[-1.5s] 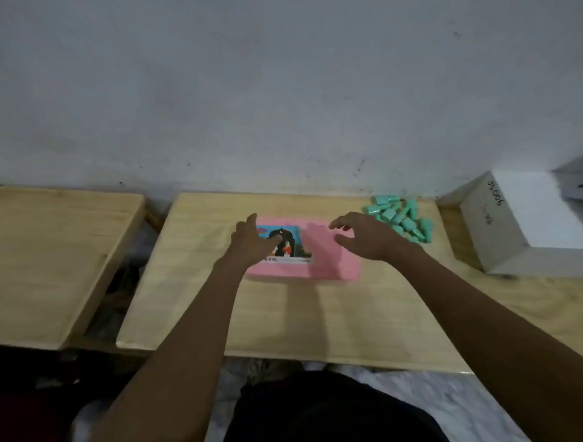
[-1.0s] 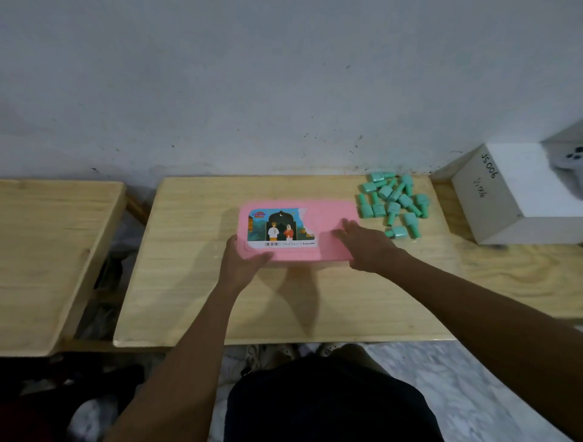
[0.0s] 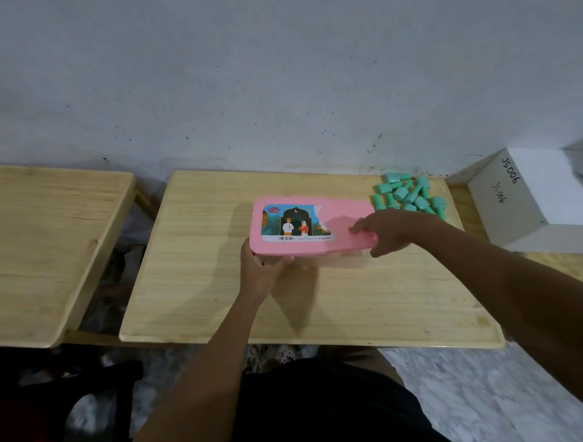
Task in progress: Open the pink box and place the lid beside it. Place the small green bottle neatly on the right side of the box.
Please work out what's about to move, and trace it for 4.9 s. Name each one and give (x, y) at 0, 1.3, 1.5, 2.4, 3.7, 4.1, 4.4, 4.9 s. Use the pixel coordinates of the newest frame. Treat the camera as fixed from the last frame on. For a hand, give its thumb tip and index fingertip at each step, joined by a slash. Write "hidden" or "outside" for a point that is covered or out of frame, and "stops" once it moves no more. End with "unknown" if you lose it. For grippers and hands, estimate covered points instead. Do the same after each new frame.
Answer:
pink lid with picture label: (313, 225) (265, 202) (263, 203) (226, 253) (220, 251) stops
small green bottle: (412, 236) (412, 236) (412, 236) (412, 236) (412, 236) (412, 236) (412, 236) (418, 220)
left hand: (294, 258)/(263, 236) (243, 188)/(259, 207) (247, 212)/(250, 203) (204, 251)/(186, 238) (329, 216)/(329, 215) (416, 237)/(412, 224) (402, 237)/(400, 232) (418, 213)/(408, 215)
right hand: (371, 251)/(349, 224) (292, 213)/(281, 201) (260, 247)/(251, 224) (290, 261)/(285, 257) (418, 267)/(413, 262) (448, 259)/(443, 254) (436, 237)/(436, 234) (444, 227)/(441, 229)

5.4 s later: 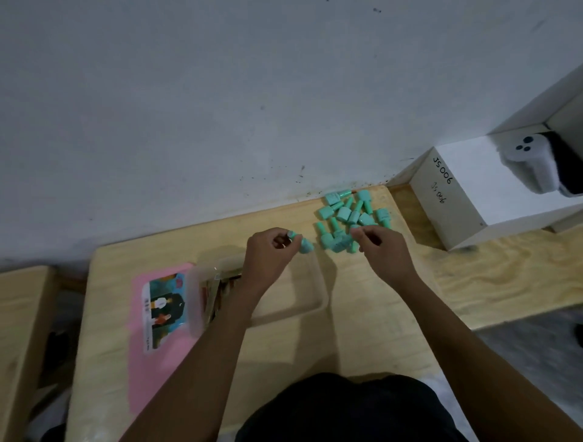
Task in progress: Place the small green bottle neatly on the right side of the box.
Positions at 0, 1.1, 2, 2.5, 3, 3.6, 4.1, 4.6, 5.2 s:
small green bottle: (302, 243) (274, 264) (284, 257) (283, 256) hidden hidden (286, 255) stops
small green bottle: (343, 241) (299, 260) (298, 260) (298, 258) stops
small green bottle: (325, 236) (325, 236) (325, 236) (325, 236) (325, 236) (322, 224) (320, 202) (306, 231) (271, 260)
small green bottle: (337, 229) (337, 229) (337, 229) (337, 229) (337, 229) (335, 222) (343, 232) (342, 238) (300, 251)
left hand: (298, 236)/(295, 238) (283, 262)/(278, 261) (289, 256)/(286, 252) (290, 254)/(285, 252) (297, 234)/(290, 232) (327, 222)/(312, 229) (321, 204)/(326, 210) (307, 208)/(307, 215) (270, 252)/(268, 248)
right hand: (355, 228)/(352, 234) (302, 256)/(308, 252) (303, 252)/(306, 248) (302, 251)/(306, 245) (359, 238)/(359, 237) (339, 220)/(345, 227) (342, 216)/(349, 225) (345, 226)/(349, 227) (295, 251)/(304, 245)

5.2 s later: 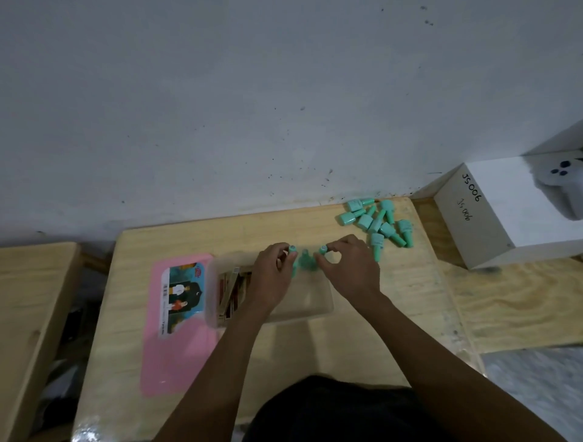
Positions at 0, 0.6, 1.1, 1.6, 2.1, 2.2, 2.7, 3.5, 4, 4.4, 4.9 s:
small green bottle: (293, 258) (302, 270) (304, 268) (309, 264) stops
small green bottle: (322, 252) (323, 264) stops
small green bottle: (377, 221) (377, 221) (377, 221) (377, 221) (377, 221) (377, 221) (377, 221) (378, 218) (378, 214) (351, 225) (302, 259)
small green bottle: (376, 243) (376, 243) (376, 243) (376, 243) (376, 243) (376, 243) (376, 243) (377, 243) (390, 245) (388, 237) (338, 271)
left hand: (293, 250)/(290, 246) (303, 268)/(298, 262) (306, 268)/(301, 263) (311, 264)/(308, 259) (310, 264)/(307, 258) (311, 264)/(308, 257) (314, 257)/(306, 253) (389, 213)/(377, 210) (384, 212)/(377, 217) (354, 205)/(361, 213) (306, 248)/(307, 250)
right hand: (317, 252)/(326, 247) (321, 267)/(331, 262) (321, 266)/(331, 262) (325, 266)/(330, 258) (326, 264)/(329, 256) (325, 264)/(329, 256) (365, 259)/(367, 252) (379, 248)/(383, 252) (393, 239)/(397, 242) (396, 230)/(393, 228) (340, 267)/(344, 258)

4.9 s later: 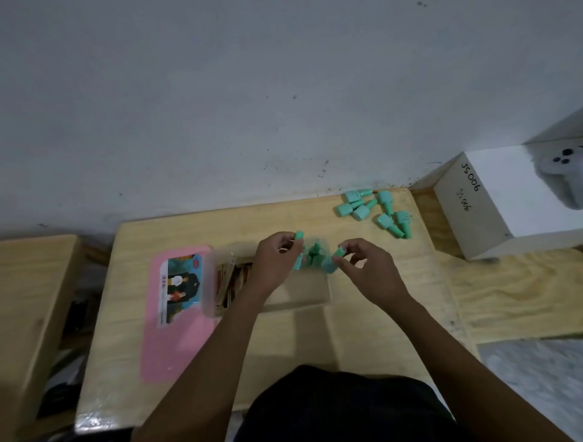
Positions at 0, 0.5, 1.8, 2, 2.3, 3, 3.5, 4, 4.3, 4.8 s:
small green bottle: (298, 251) (298, 266) (305, 265) stops
small green bottle: (332, 262) (320, 266) stops
small green bottle: (346, 209) (346, 209) (346, 209) (346, 209) (346, 209) (346, 209) (352, 207) (344, 195) (331, 206) (300, 248)
small green bottle: (388, 224) (388, 224) (388, 224) (388, 224) (388, 224) (388, 224) (388, 223) (387, 230) (386, 238) (354, 248)
left hand: (301, 238)/(302, 241) (299, 261)/(295, 253) (306, 258)/(301, 253) (307, 247)/(300, 246) (305, 248)/(303, 248) (369, 225)/(363, 218) (352, 215)/(348, 201) (348, 197)/(345, 208) (330, 198)/(337, 206) (302, 233)/(307, 240)
right hand: (334, 257)/(339, 249) (324, 270)/(325, 262) (324, 252)/(326, 244) (325, 251)/(323, 247) (324, 249)/(323, 245) (403, 243)/(405, 239) (393, 231)/(396, 223) (394, 234)/(396, 235) (400, 241)/(395, 251) (375, 246)/(369, 252)

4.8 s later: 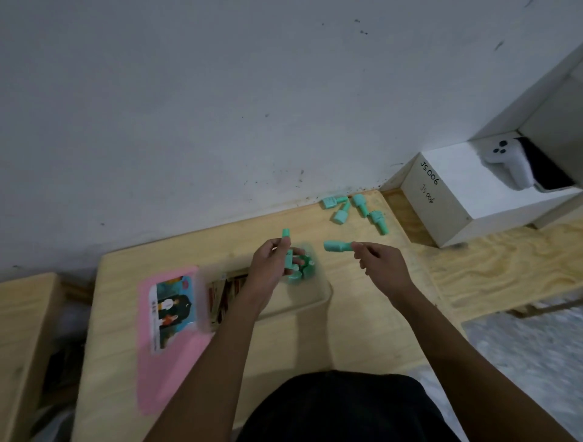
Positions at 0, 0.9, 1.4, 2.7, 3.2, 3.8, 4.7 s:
small green bottle: (287, 252) (296, 281) (298, 279) (298, 276) hidden hidden hidden
small green bottle: (337, 246) (316, 276) (311, 274) (311, 274) hidden hidden hidden
small green bottle: (342, 215) (342, 215) (342, 215) (342, 215) (342, 215) (343, 215) (327, 213)
left hand: (287, 237)/(293, 244) (298, 279)/(294, 275) (298, 280)/(296, 270) (300, 280)/(300, 272) (325, 249)/(320, 246) (354, 221)/(337, 207) (330, 206)/(337, 209)
right hand: (355, 241)/(351, 248) (313, 268)/(320, 270) (313, 280)/(319, 273) (314, 274)/(313, 265) (374, 249)/(375, 245) (382, 225)/(389, 227) (386, 214)/(384, 215)

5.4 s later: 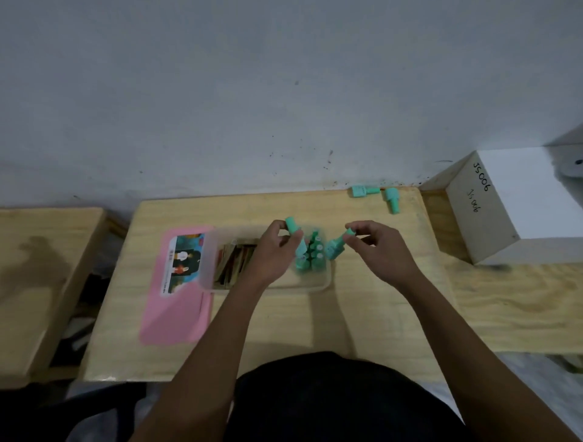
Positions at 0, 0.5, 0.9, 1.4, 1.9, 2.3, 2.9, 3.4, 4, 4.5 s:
small green bottle: (297, 239) (295, 259) (298, 265) (299, 269) (302, 268) (303, 268) (303, 268) (309, 271) hidden hidden
small green bottle: (337, 245) (318, 264) (318, 263) (316, 268) (316, 268) (316, 269) (318, 268) (321, 266) hidden hidden
small green bottle: (363, 191) (363, 191) (363, 191) (363, 191) (363, 191) (363, 191) (363, 191) (363, 191) (367, 190) (366, 206)
left hand: (301, 228)/(298, 231) (300, 262)/(296, 255) (303, 270)/(301, 261) (304, 273)/(305, 266) (305, 273)/(302, 267) (308, 272)/(304, 267) (308, 272)/(302, 266) (335, 228)/(326, 229) (376, 201)/(367, 184) (365, 203)/(365, 199)
right hand: (345, 234)/(345, 226) (321, 267)/(318, 259) (320, 267)/(319, 259) (320, 268)/(319, 260) (318, 269)/(318, 259) (319, 269)/(317, 259) (320, 266)/(320, 254) (389, 230)/(390, 226) (393, 207)/(400, 200) (392, 206)/(399, 204)

